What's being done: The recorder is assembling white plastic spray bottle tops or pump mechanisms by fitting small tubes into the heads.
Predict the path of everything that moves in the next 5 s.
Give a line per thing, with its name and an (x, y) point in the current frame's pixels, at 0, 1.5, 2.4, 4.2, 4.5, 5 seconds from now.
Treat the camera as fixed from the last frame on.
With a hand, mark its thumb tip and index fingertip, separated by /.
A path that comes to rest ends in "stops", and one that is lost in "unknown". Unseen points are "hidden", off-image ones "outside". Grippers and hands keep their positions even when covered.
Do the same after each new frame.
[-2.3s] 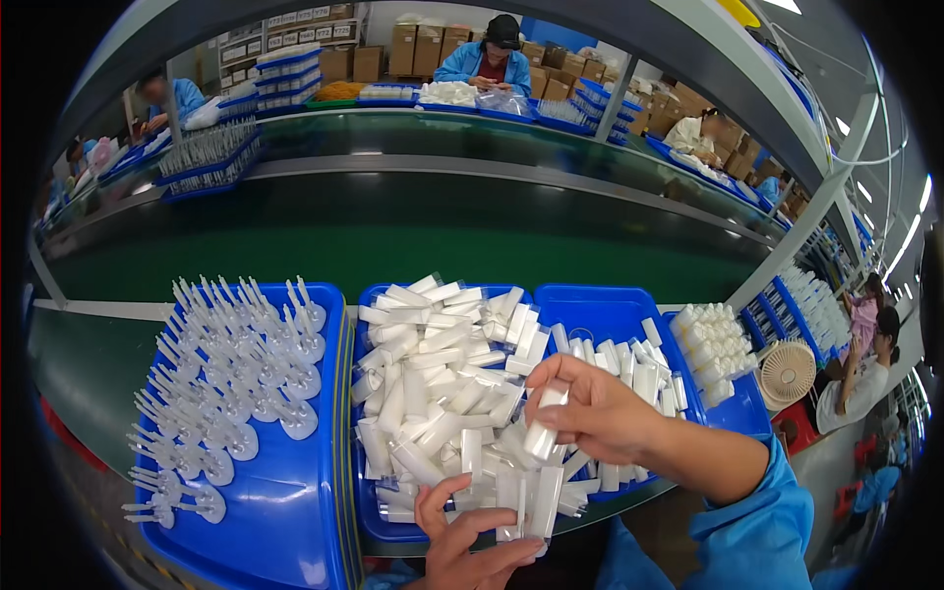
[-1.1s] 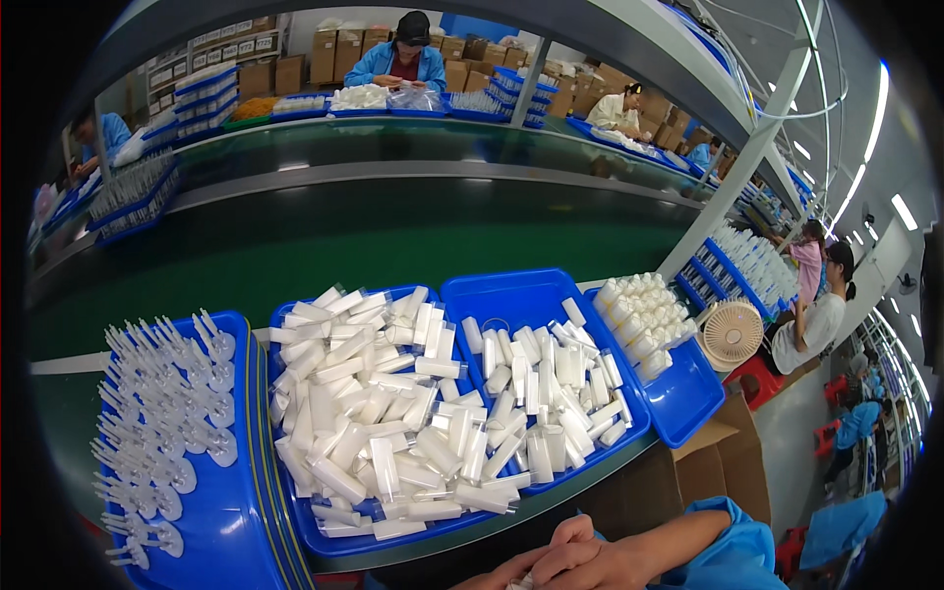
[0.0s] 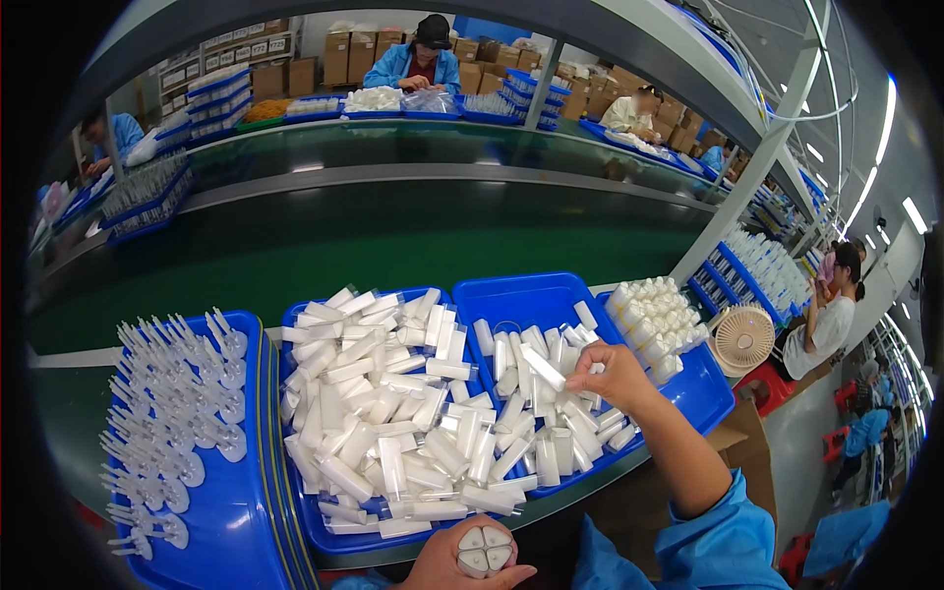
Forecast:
white pronged plastic base: (484, 558) (488, 560) (587, 491) hidden hidden hidden
white pronged plastic base: (170, 532) (170, 532) (170, 532) (161, 565) (418, 579) (503, 541)
white tube in clear sleeve: (497, 556) (503, 562) (608, 492) hidden hidden hidden
white tube in clear sleeve: hidden hidden hidden hidden (575, 361) (526, 465)
left hand: (526, 564)/(505, 545) (526, 542)/(462, 502) outside outside outside (503, 564)/(504, 558)
right hand: (564, 387)/(580, 382) (548, 584)/(498, 534) (603, 505)/(611, 479) (587, 400)/(578, 375) (571, 373)/(576, 348) (524, 432)/(499, 420)

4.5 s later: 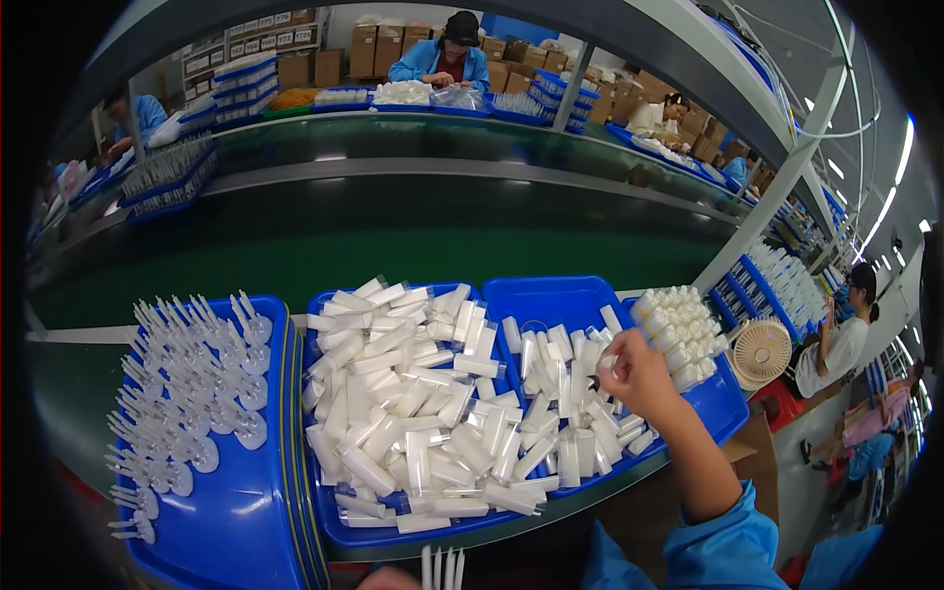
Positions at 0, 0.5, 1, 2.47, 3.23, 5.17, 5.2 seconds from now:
white pronged plastic base: (441, 572) (532, 537) (525, 532) (493, 528) (482, 545) stops
white tube in clear sleeve: (608, 364) (560, 462) (563, 487) (510, 499) (512, 523) (505, 503) (506, 503)
white tube in clear sleeve: hidden hidden hidden (513, 440) (501, 513) (478, 498) (479, 498)
left hand: outside (527, 560)/(531, 554) (519, 555)/(529, 551) (495, 538)/(500, 532) (488, 553)/(469, 528) (486, 542)/(487, 541) (486, 542)/(487, 541)
right hand: (603, 375)/(610, 352) (562, 429)/(536, 416) (560, 477)/(559, 470) (503, 422)/(489, 420) (491, 512)/(489, 498) (476, 410)/(489, 415) (478, 411)/(489, 416)

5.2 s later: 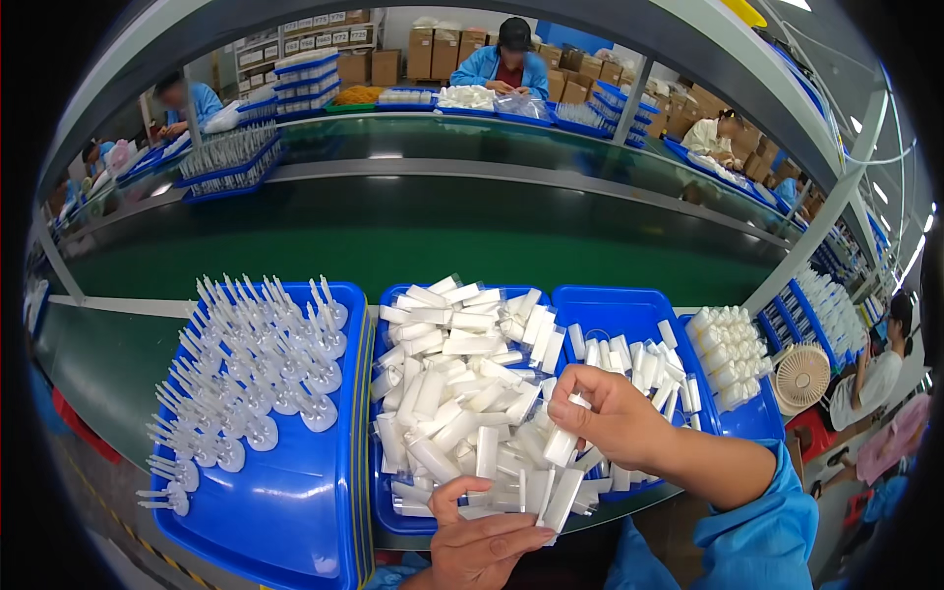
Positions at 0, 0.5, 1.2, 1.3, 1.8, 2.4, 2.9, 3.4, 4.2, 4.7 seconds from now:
white pronged plastic base: (537, 531) (544, 547) (505, 544) (506, 543) (532, 536) (561, 548) (576, 558) (591, 569) (570, 569) (567, 572)
white tube in clear sleeve: (562, 500) (578, 525) hidden hidden hidden hidden hidden hidden hidden hidden
white tube in clear sleeve: (566, 431) (586, 470) (512, 501) (512, 501) (550, 503) (585, 516) hidden hidden hidden hidden
white tube in clear sleeve: hidden hidden hidden hidden (558, 398) (595, 457) (625, 504) (616, 539) hidden hidden
left hand: (538, 537)/(541, 535) (536, 553)/(549, 557) (511, 545)/(487, 539) (510, 549)/(489, 539) (546, 551)/(539, 540) (570, 559)/(570, 548) (586, 562)/(593, 555) (585, 569)/(552, 498) outside/(587, 576) outside/(588, 581)
right hand: (546, 410)/(553, 416) (579, 453)/(573, 454) (504, 410)/(489, 386) (505, 408)/(492, 391) (562, 398)/(549, 368) (594, 438)/(562, 398) (623, 479)/(598, 438) (611, 539)/(593, 499) (690, 425)/(687, 414) (643, 400)/(649, 390)

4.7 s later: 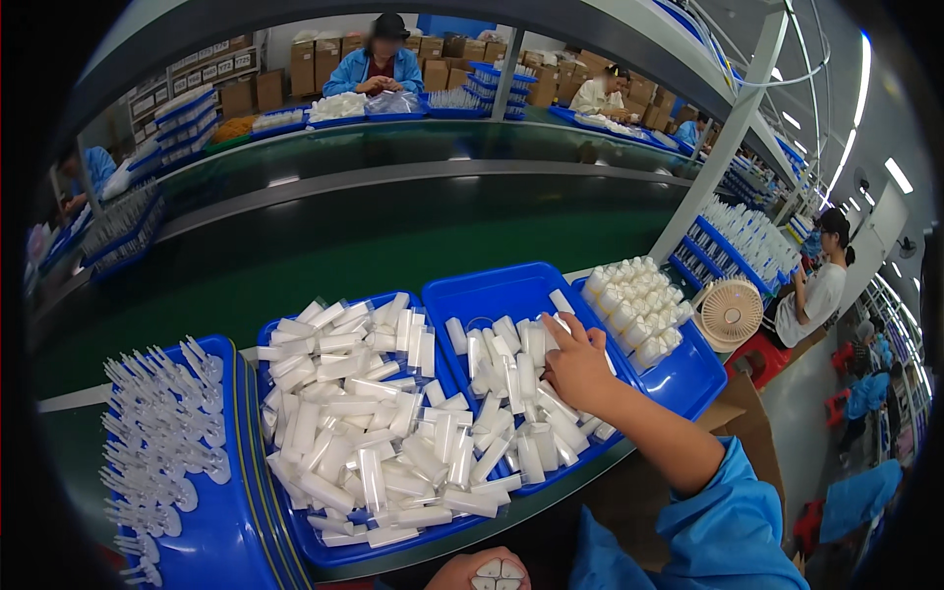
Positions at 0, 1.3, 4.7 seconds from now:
white pronged plastic base: (497, 580) (415, 561) hidden
left hand: outside/(523, 584) (477, 574)/(446, 549) unknown
right hand: (553, 377)/(557, 366) (546, 498)/(546, 499) (565, 346)/(563, 311)

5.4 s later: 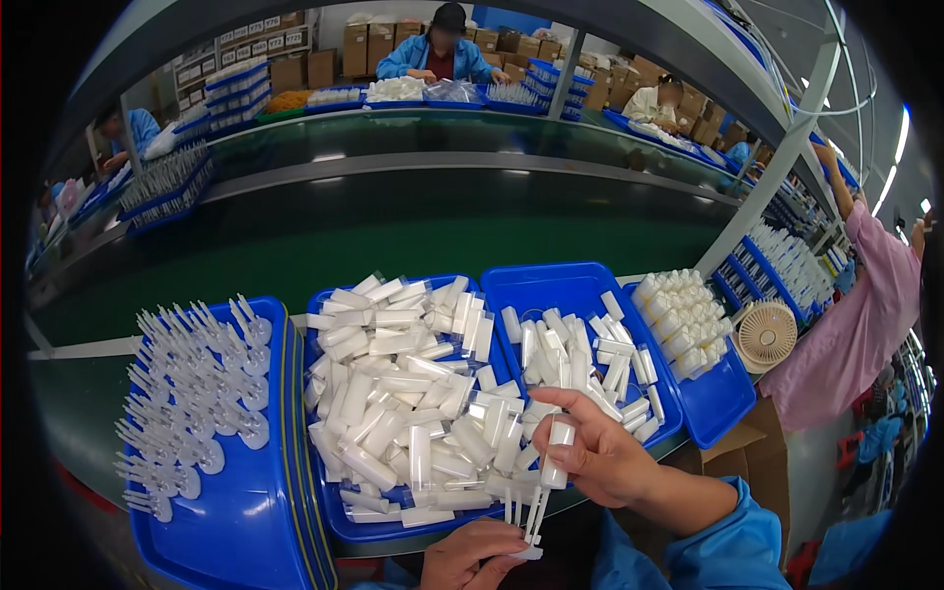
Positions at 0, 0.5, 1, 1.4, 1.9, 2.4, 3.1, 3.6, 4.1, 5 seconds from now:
white pronged plastic base: (525, 540) (521, 541) (525, 552) (509, 542) (521, 542) (516, 536) (529, 561) (513, 556) (523, 539) (529, 552)
white tube in clear sleeve: (558, 453) (555, 461) (549, 526) (529, 509) (543, 512) (546, 514) (561, 547) (535, 518) (548, 508) (561, 533)
white tube in clear sleeve: hidden hidden hidden (598, 330) (556, 412) (556, 450) (555, 535) (526, 518) (524, 496) (530, 519)
white tube in clear sleeve: hidden hidden hidden hidden hidden hidden hidden hidden (553, 435) (565, 492)
left hand: (524, 555)/(520, 545) (519, 552)/(519, 546) (525, 552)/(518, 540) (510, 549)/(502, 535) (514, 547)/(515, 541) (514, 541)/(519, 538) (530, 564)/(519, 543) (519, 558)/(509, 549) (525, 545)/(524, 540) (525, 569)/(537, 565)
right hand: (555, 453)/(537, 395) (564, 450)/(536, 404) (557, 512)/(531, 467) (581, 342)/(587, 319) (556, 385)/(542, 346) (561, 428)/(536, 425) (556, 530)/(548, 524) (609, 349)/(606, 333) (552, 403)/(527, 381) (563, 479)/(556, 475)

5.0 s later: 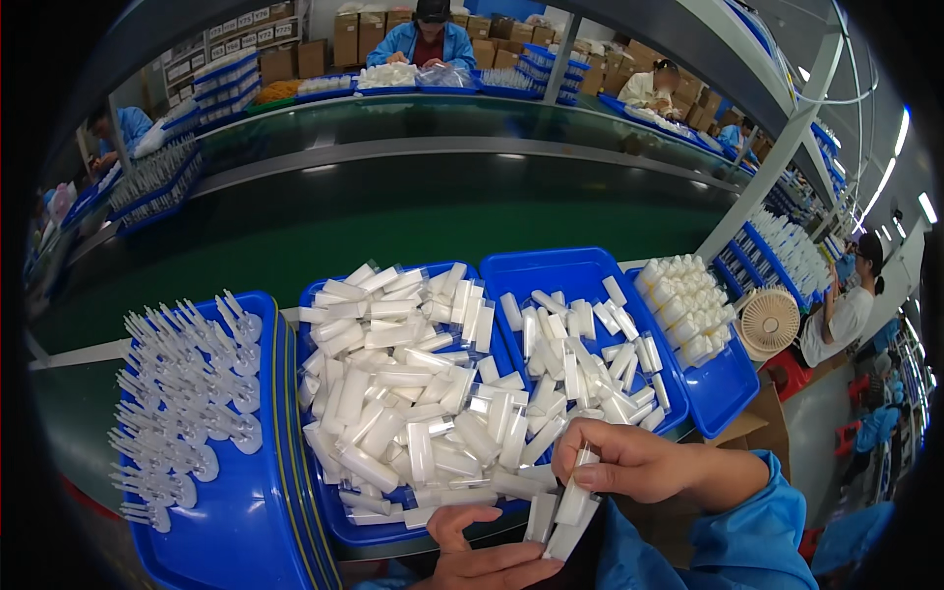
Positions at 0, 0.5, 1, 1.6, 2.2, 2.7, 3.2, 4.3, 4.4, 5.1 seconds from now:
white pronged plastic base: (540, 552) (529, 553) (512, 553) (530, 546) (541, 562) (555, 580) (538, 574) (472, 530) (470, 528) (405, 514)
white tube in clear sleeve: (577, 490) (546, 522) (522, 509) (552, 507) (574, 527) hidden hidden hidden hidden hidden
white tube in clear sleeve: hidden hidden (546, 292) (549, 442) (575, 481) (580, 567) hidden hidden hidden hidden
thin yellow rubber band: hidden hidden hidden hidden hidden hidden hidden (535, 423) (530, 427) (519, 457)
left hand: (536, 569)/(549, 565) (530, 557)/(512, 546) (512, 556)/(502, 554) (541, 556)/(538, 548) (553, 566)/(553, 561) outside/(523, 536) outside/(562, 573) (517, 510)/(504, 506) (513, 504)/(499, 502) (446, 486)/(424, 483)
right hand: (575, 477)/(567, 471) (543, 512)/(507, 492) (542, 301)/(550, 291) (548, 424)/(509, 393) (569, 463)/(565, 457) (577, 577)/(573, 566) (624, 370)/(618, 356) (550, 425)/(550, 414) (546, 432)/(543, 421) (535, 447)/(526, 444)

